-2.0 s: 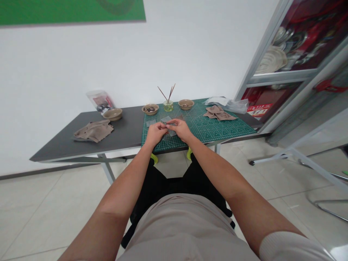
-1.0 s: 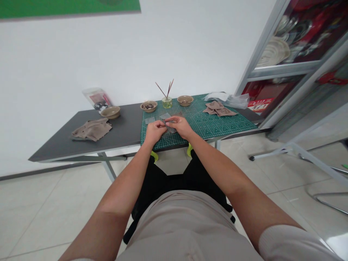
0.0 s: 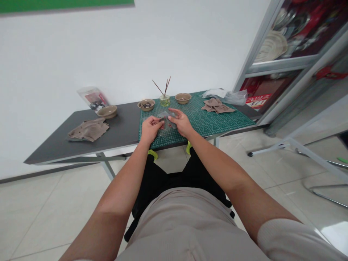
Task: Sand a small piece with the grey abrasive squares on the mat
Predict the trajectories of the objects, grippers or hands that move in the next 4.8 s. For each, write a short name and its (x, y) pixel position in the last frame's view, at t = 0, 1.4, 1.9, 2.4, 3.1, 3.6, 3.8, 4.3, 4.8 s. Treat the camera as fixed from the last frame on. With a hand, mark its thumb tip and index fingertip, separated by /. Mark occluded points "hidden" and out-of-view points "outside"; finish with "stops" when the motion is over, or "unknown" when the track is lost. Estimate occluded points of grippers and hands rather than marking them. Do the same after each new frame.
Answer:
left hand: (165, 122)/(160, 122) (164, 122)/(161, 120) (166, 124)/(166, 122) (166, 125)/(166, 125) stops
right hand: (167, 117)/(169, 112) (169, 116)/(171, 115) (163, 120)/(168, 120) (161, 122)/(165, 125) (161, 124)/(166, 126) (161, 122)/(167, 125) (160, 124)/(167, 126) (161, 123)/(167, 124) (161, 120)/(168, 124)

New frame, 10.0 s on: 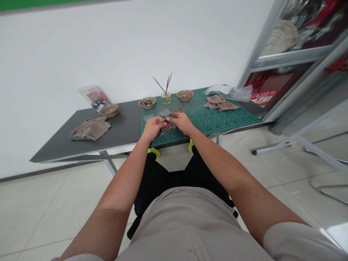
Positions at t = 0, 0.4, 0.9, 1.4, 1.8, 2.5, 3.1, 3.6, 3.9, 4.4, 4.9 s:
left hand: (168, 124)/(165, 123) (165, 121)/(163, 121) (167, 123)/(165, 123) (164, 118)/(162, 120) (166, 120)/(164, 121) (166, 123)/(166, 123) (164, 124)/(165, 124) unknown

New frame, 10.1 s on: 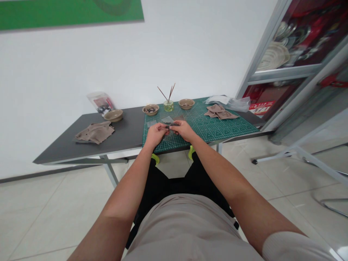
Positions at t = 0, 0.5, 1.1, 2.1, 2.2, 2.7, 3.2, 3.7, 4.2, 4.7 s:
right hand: (169, 128)/(170, 128) (168, 129)/(169, 128) (167, 127)/(169, 126) (168, 129)/(169, 129) (168, 128)/(169, 129) (167, 128)/(169, 128) (167, 128)/(168, 128) (167, 129)/(168, 129) (168, 126)/(170, 127) (172, 121)/(172, 122)

